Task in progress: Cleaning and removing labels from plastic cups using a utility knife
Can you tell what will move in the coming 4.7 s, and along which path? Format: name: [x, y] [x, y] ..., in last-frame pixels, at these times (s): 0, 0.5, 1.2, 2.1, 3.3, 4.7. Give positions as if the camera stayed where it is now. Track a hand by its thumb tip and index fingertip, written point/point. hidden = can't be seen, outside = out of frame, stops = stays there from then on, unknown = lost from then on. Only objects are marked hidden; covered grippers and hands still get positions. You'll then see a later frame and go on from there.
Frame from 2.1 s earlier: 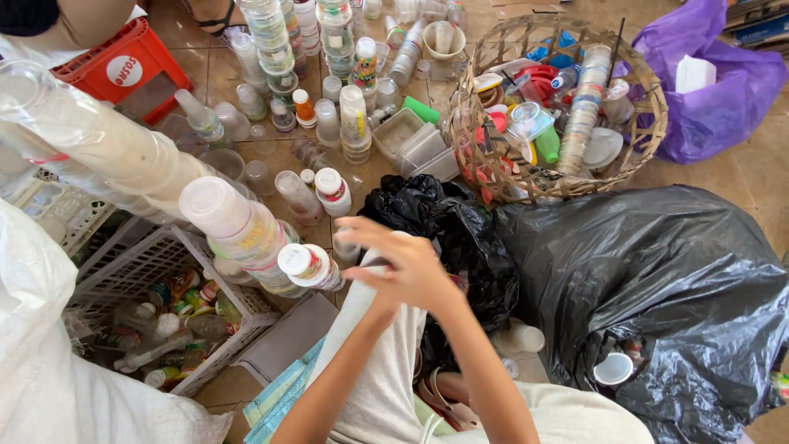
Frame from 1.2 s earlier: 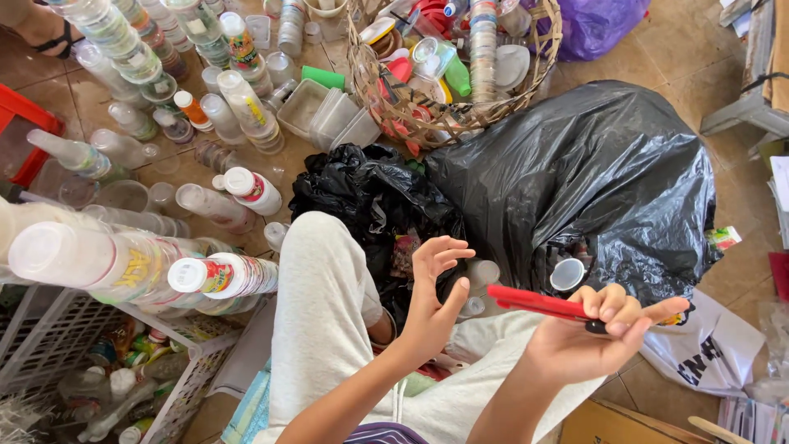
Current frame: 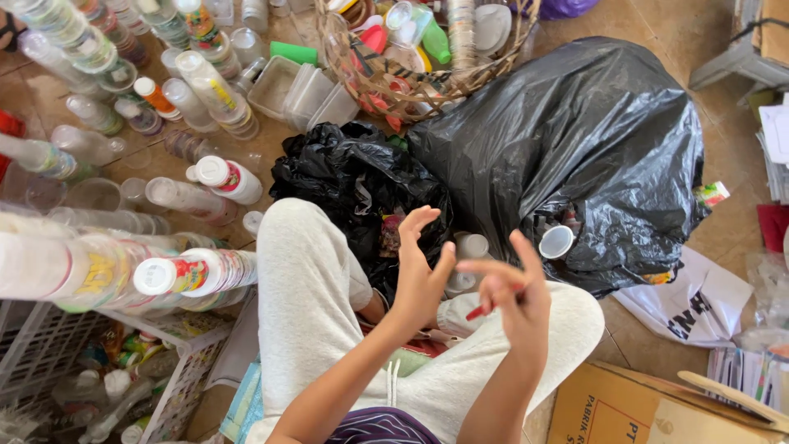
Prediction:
red utility knife: [483, 308] [506, 284] [523, 273] [564, 242] [469, 274] [537, 215]
white plastic cup with brown label: [556, 242] [556, 242] [556, 234] [557, 221] [410, 207] [403, 216]
left hand: [448, 249]/[430, 214] [427, 260]/[426, 251] [412, 267]/[408, 265] [412, 262]/[412, 261] [422, 251]/[410, 205] [392, 220]/[420, 202]
right hand: [496, 277]/[518, 233] [492, 252]/[500, 248] [539, 238]/[545, 247] [556, 230]/[561, 231] [484, 241]/[481, 234] [583, 213]/[567, 173]

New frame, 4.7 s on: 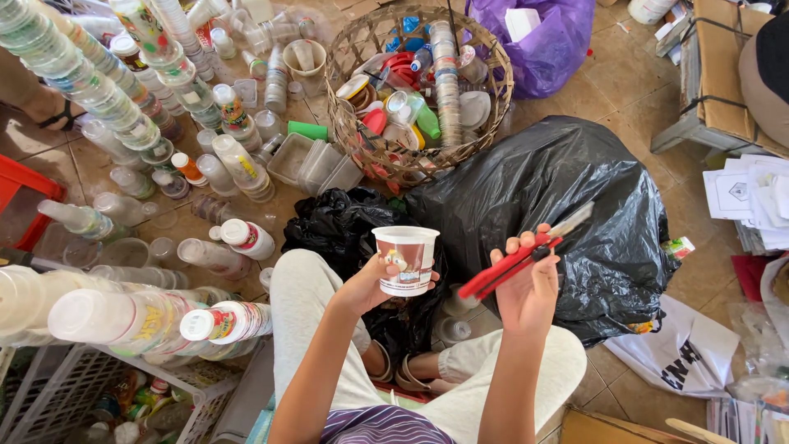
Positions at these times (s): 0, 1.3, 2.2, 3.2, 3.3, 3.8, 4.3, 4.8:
red utility knife: [520, 259] [482, 281] [431, 356] outside [303, 443] [367, 313] [314, 236] [296, 190]
white plastic cup with brown label: [406, 259] [413, 261] [383, 249] [336, 283] [337, 283] [315, 279] [278, 240] [267, 206]
left hand: [395, 264]/[419, 248] [405, 255]/[426, 252] [396, 256]/[381, 234] [355, 296]/[328, 274] [353, 295]/[328, 273] [291, 278]/[318, 259] [257, 238]/[279, 233] [252, 228]/[278, 229]
right hand: [559, 257]/[543, 223] [472, 289]/[478, 257] [449, 352]/[451, 325] outside/[275, 425] outside/[294, 408] [334, 331]/[345, 305] [284, 259]/[299, 226] [273, 219]/[281, 188]

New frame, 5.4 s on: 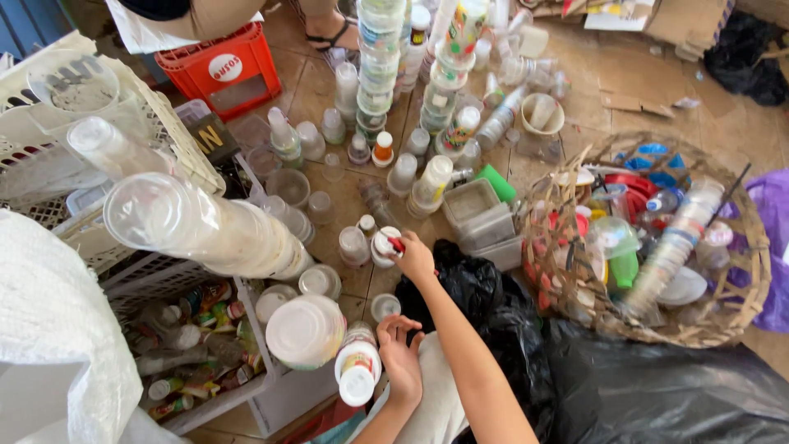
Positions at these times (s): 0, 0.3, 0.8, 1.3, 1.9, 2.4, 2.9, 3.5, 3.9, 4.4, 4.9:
red utility knife: [396, 244] [394, 248] [397, 252] [504, 363] outside outside outside outside outside outside outside
large black garbage bag: [666, 397] [666, 397] [666, 397] [666, 397] [666, 397] [666, 397] outside outside outside outside outside
left hand: [387, 333]/[398, 315] [391, 331]/[400, 311] [408, 334]/[414, 315] [423, 328]/[430, 327] [474, 378]/[478, 383] outside outside [594, 426]/[623, 424] outside/[634, 443] outside outside
right hand: [389, 253]/[396, 239] [383, 251]/[395, 247] [381, 255]/[395, 247] [488, 341]/[488, 337] outside outside outside outside outside outside outside

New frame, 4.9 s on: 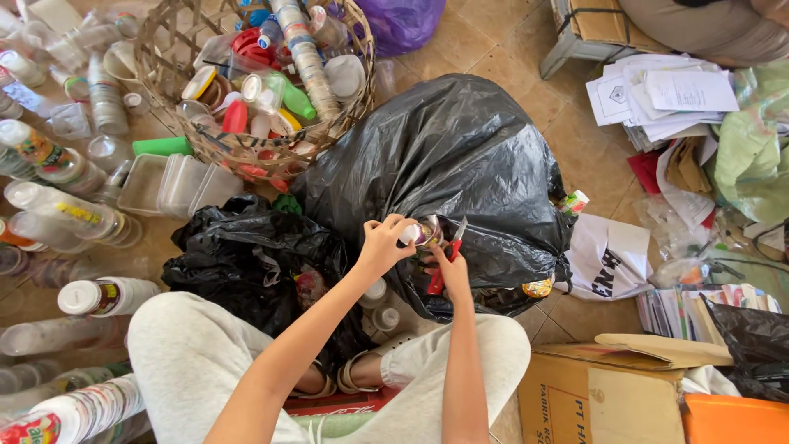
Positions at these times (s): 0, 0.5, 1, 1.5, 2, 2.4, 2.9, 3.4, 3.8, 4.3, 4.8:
red utility knife: [448, 259] [448, 253] [460, 251] [478, 257] [452, 265] [397, 297] [355, 311] [348, 307] [338, 350] [325, 336] [343, 322]
white plastic cup with purple label: [418, 233] [424, 232] [423, 231] [405, 227] [382, 285] [329, 301] [303, 309] [278, 316] [245, 314] [243, 322] [253, 323]
plastic cup with dark rim: [433, 232] [447, 225] [452, 226] [458, 231] [443, 249] [428, 266] [404, 295] stops
left hand: [412, 243]/[416, 222] [413, 244]/[421, 225] [413, 243]/[418, 225] [380, 218]/[386, 214] [349, 263]/[375, 258] [297, 289]/[314, 265] [277, 267]/[299, 259] [272, 285]/[279, 281] [242, 299]/[243, 270] [236, 296]/[246, 293] [241, 292]/[258, 292]
right hand: [434, 244]/[436, 246] [443, 238]/[447, 239] [448, 241]/[458, 245] [464, 242]/[473, 247] [435, 255]/[454, 250] [371, 297]/[393, 303] [314, 305]/[346, 319] [316, 303]/[335, 317] [340, 340]/[330, 351] [311, 349]/[318, 324] [331, 333]/[338, 307]

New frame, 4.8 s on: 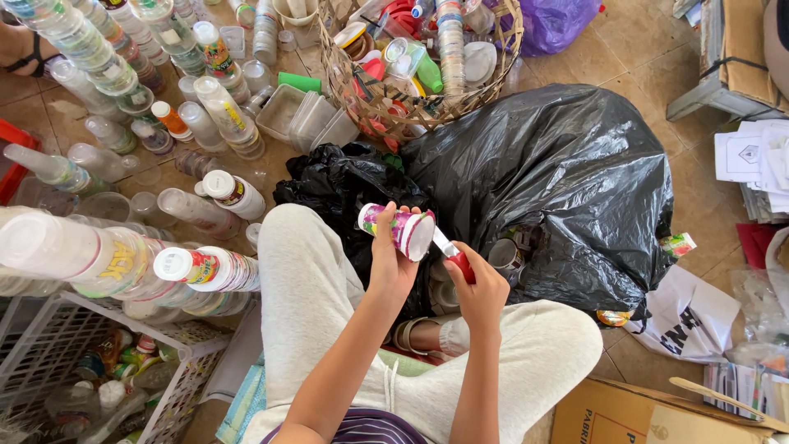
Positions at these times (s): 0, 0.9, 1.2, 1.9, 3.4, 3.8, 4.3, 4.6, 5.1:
red utility knife: [456, 259] [460, 264] [446, 270] [469, 264] [436, 262] [430, 264] [427, 265] [505, 251] [431, 250]
white plastic cup with purple label: [397, 229] [382, 221] [391, 228] [421, 234] [405, 240] [398, 243] [392, 239] [352, 245] [384, 232]
left hand: [392, 203]/[396, 211] [378, 196]/[382, 204] [391, 201]/[395, 209] [425, 214]/[431, 226] [407, 217]/[411, 232] [401, 221]/[403, 232] [399, 224]/[394, 236] [368, 229]/[345, 235] [385, 211]/[387, 216]
right hand: [444, 264]/[454, 246] [451, 269]/[455, 249] [433, 275]/[437, 253] [455, 267]/[463, 247] [425, 266]/[426, 244] [424, 267]/[417, 247] [419, 266]/[414, 247] [496, 260]/[504, 244] [414, 253]/[417, 249]

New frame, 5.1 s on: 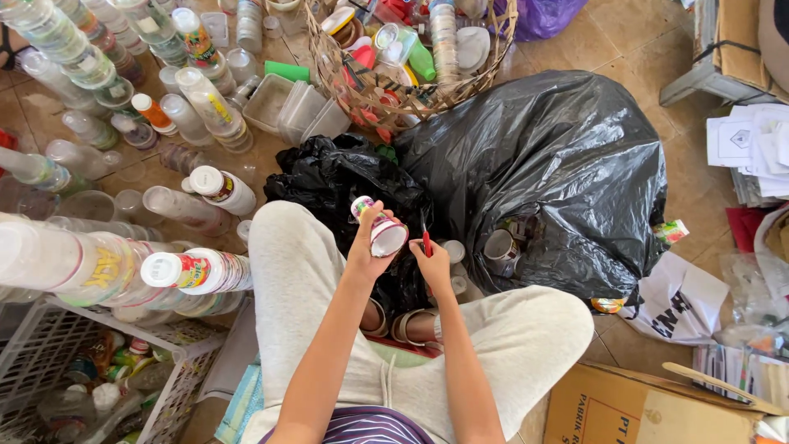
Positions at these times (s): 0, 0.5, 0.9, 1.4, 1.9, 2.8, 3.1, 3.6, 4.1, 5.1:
red utility knife: [427, 243] [429, 240] [447, 243] [439, 237] [431, 250] [433, 259] [427, 257] [435, 257] [427, 274] [481, 240]
white plastic cup with purple label: [380, 227] [384, 212] [379, 198] [392, 224] [391, 249] [381, 227] [377, 235] [398, 227] [369, 244] [368, 241]
left hand: [381, 205]/[382, 210] [382, 202]/[384, 195] [410, 195]/[378, 178] [422, 216]/[372, 213] [420, 243]/[372, 244] [401, 218]/[356, 205] [393, 233]/[348, 222] [401, 216]/[378, 201] [372, 224]/[347, 236] [368, 213]/[349, 223]
right hand: [410, 246]/[413, 242] [442, 211]/[423, 209] [456, 239]/[461, 199] [440, 247]/[443, 207] [431, 253]/[428, 218] [433, 265]/[433, 226] [426, 256]/[450, 216] [441, 259]/[438, 228] [424, 274]/[423, 259] [474, 236]/[473, 229]

